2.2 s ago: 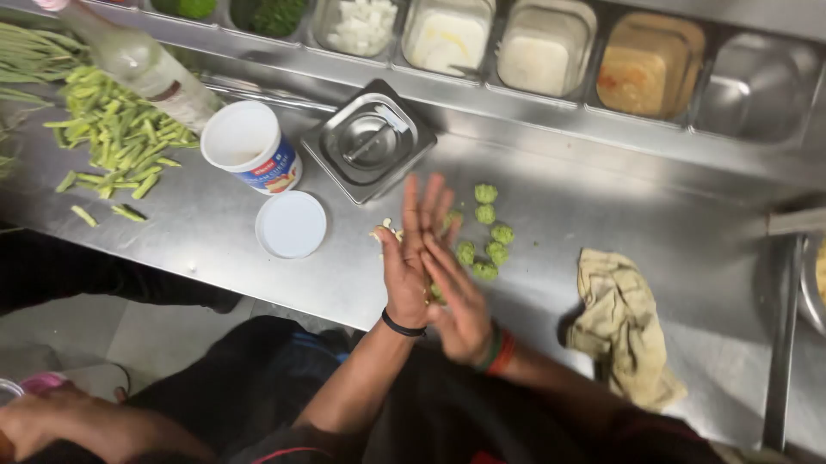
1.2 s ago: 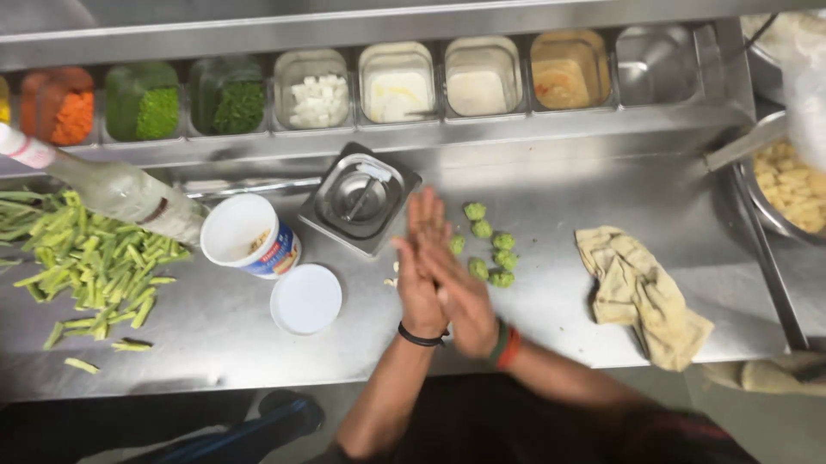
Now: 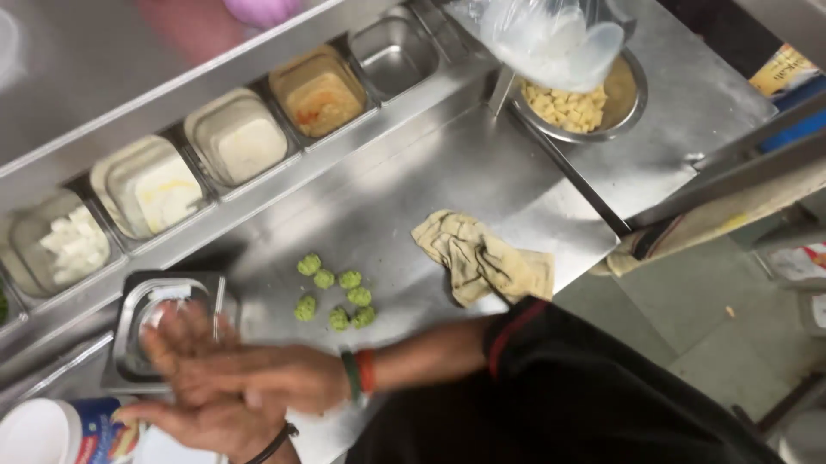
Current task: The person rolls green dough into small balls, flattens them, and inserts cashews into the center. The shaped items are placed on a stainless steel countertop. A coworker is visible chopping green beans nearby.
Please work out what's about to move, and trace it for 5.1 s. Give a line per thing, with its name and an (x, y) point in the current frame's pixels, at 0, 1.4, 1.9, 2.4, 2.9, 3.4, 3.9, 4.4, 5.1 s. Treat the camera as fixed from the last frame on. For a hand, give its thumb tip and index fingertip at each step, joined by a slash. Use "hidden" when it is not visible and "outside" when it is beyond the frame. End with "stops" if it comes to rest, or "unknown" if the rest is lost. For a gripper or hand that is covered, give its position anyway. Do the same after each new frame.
green dough ball: hidden (246, 404) (258, 420) (256, 422) outside outside outside outside outside
left hand: (155, 399)/(146, 320) (185, 430)/(146, 367) (182, 446)/(155, 371) outside/(159, 374) outside/(182, 413) outside outside/(156, 439) outside/(161, 418) outside/(170, 410)
right hand: (231, 405)/(186, 385) (235, 375)/(190, 350) (246, 384)/(197, 341) (247, 390)/(180, 357) outside/(158, 463) (288, 378)/(281, 373) outside outside outside/(243, 462)

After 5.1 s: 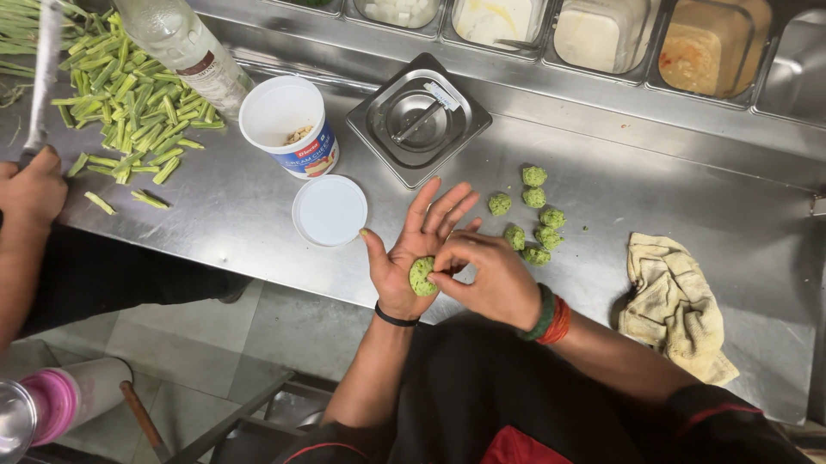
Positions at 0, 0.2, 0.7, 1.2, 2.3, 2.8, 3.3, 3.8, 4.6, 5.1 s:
green dough ball: (423, 276) (429, 269) (457, 254) (470, 260) (465, 243) (464, 251) (456, 256) (453, 265) (434, 260) (439, 230)
cashew piece: (427, 277) (433, 269) hidden hidden (473, 243) (468, 249) (463, 254) hidden hidden hidden
left hand: (355, 232)/(435, 179) (359, 218)/(431, 166) (377, 198)/(432, 137) (393, 199)/(437, 137) (394, 191)/(455, 121) (381, 191)/(441, 118) (400, 187)/(486, 148) (397, 212)/(452, 169) (365, 207)/(419, 183) (383, 192)/(444, 176)
right hand: (439, 275)/(445, 264) (461, 247)/(463, 209) (488, 241)/(448, 156) (475, 222)/(440, 144) (507, 262)/(462, 150) (500, 222)/(450, 137) (467, 269)/(474, 234) (460, 265)/(452, 243) (440, 263)/(438, 249) (450, 234)/(454, 216)

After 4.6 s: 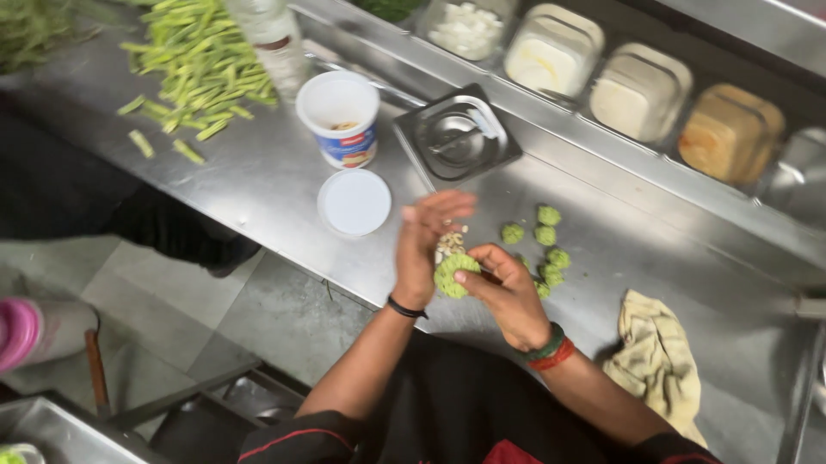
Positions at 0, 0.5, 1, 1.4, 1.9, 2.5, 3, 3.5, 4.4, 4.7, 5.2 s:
green dough ball: (456, 275) (468, 246) (394, 271) (434, 272) (459, 286) (421, 276) (417, 261) stops
left hand: (408, 210)/(459, 201) (425, 200)/(482, 200) (303, 240)/(375, 188) (355, 232)/(424, 185) (399, 232)/(458, 197) (375, 229)/(400, 216) (454, 214)/(453, 206) (457, 185)/(479, 142) (497, 175)/(507, 130) (505, 170)/(498, 120) (483, 159)/(505, 133)
right hand: (461, 280)/(461, 266) (474, 256)/(481, 240) (438, 245)/(451, 192) (438, 233)/(412, 183) (465, 288)/(474, 267) (421, 274)/(428, 255) (499, 233)/(507, 208) (504, 217)/(488, 176) (528, 217)/(503, 156) (532, 201)/(504, 149) (520, 208)/(500, 158)

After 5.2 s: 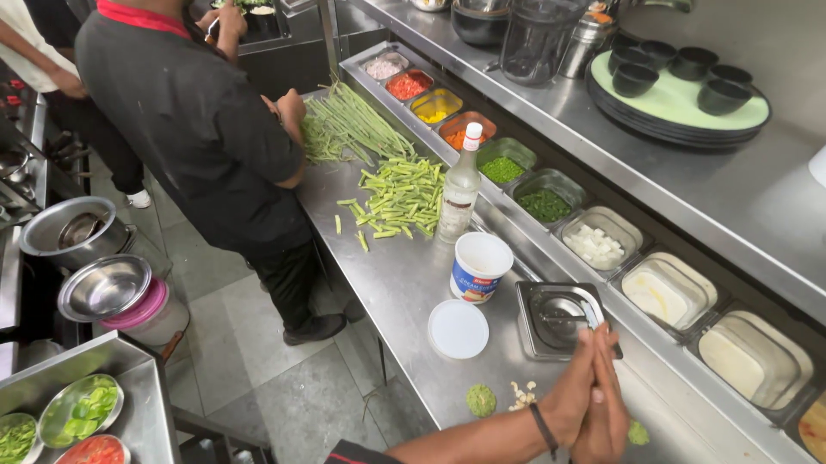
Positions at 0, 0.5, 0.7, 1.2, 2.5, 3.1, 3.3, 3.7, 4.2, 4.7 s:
green dough ball: hidden hidden hidden hidden outside outside outside (548, 434) (462, 388) (512, 411)
left hand: (581, 336)/(603, 332) (617, 374)/(611, 323) (605, 364)/(615, 348) (609, 371)/(619, 342) (671, 434)/(675, 379) (653, 431)/(676, 400) (650, 431)/(660, 389) (551, 345)/(584, 330) (425, 329)/(471, 322) (485, 339)/(544, 345)
right hand: (603, 384)/(596, 341) (624, 396)/(610, 350) (626, 393)/(614, 351) (645, 405)/(630, 353) outside/(687, 420) outside/(677, 420) outside/(693, 406) (569, 406)/(568, 351) (539, 439)/(538, 431) (534, 426)/(541, 419)

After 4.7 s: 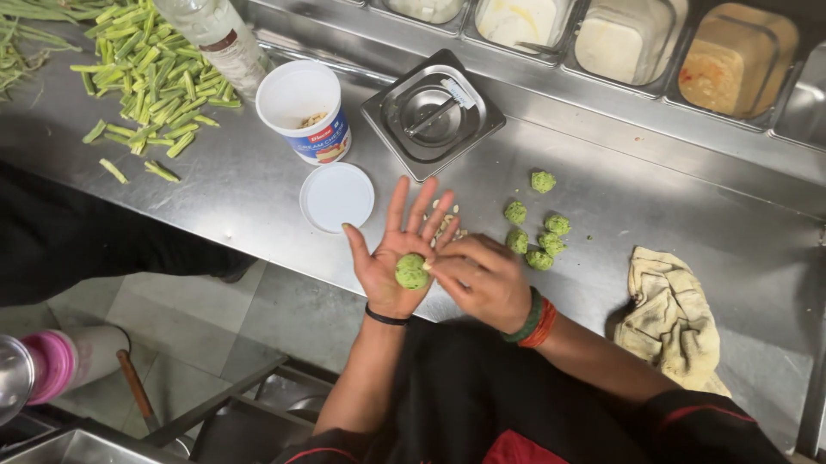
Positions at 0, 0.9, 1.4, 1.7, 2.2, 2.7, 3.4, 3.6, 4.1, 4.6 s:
green dough ball: (412, 271) (440, 281) (471, 277) (495, 273) (518, 258) (541, 255) (487, 255) (483, 255) (475, 253) (479, 272)
cashew piece: (427, 266) (440, 283) hidden hidden hidden hidden (494, 255) (490, 256) (481, 256) (486, 274)
left hand: (340, 224)/(407, 176) (377, 231)/(472, 186) (415, 201)/(439, 152) (429, 208)/(467, 143) (447, 196)/(486, 110) (460, 223)/(495, 101) (418, 177)/(497, 117) (484, 229)/(474, 120) (385, 181)/(482, 119) (439, 193)/(518, 175)
right hand: (438, 269)/(439, 263) (447, 285)/(460, 276) (457, 283)/(451, 172) (526, 257)/(488, 153) (565, 261)/(534, 129) (570, 254)/(526, 127) (559, 326)/(528, 181) (529, 263)/(474, 165) (503, 263)/(506, 170) (490, 285)/(506, 230)

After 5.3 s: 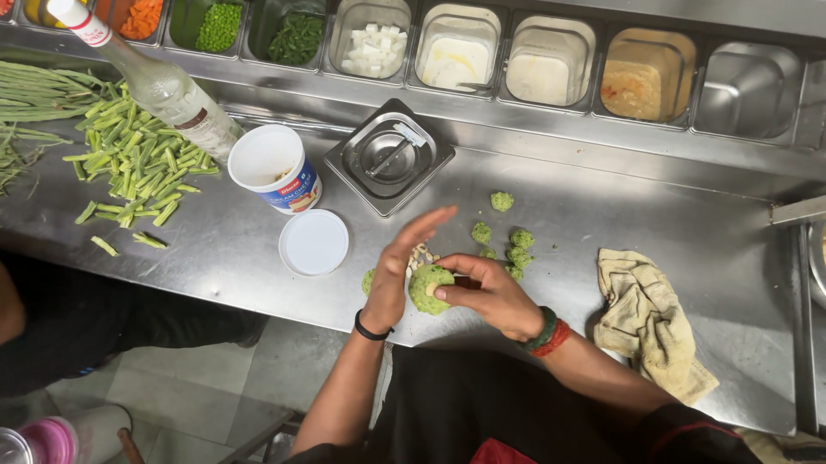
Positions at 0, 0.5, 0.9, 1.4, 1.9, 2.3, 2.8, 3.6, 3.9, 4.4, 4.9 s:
green dough ball: (430, 289) (429, 278) (433, 277) (435, 267) (433, 280) (420, 275) (427, 280) (438, 288) stops
cashew piece: (431, 289) (432, 275) (434, 272) (438, 269) (434, 279) (422, 275) (428, 280) (438, 289) hidden hidden hidden
left hand: (393, 266)/(442, 214) (367, 243)/(419, 211) (383, 237)/(440, 216) (369, 230)/(422, 205) (410, 246)/(450, 220) (358, 235)/(424, 196) (374, 234)/(420, 184) (379, 227)/(422, 197) (436, 234)/(465, 229) (383, 229)/(427, 212) (395, 229)/(442, 219)
right hand: (438, 292)/(429, 273) (429, 283)/(431, 262) (429, 287)/(438, 266) (438, 281)/(440, 256) (442, 281)/(439, 268) (453, 260)/(457, 214) (408, 232)/(410, 173) (441, 284)/(442, 268) (444, 283)/(440, 265) (443, 288)/(443, 267) (439, 288)/(436, 272)

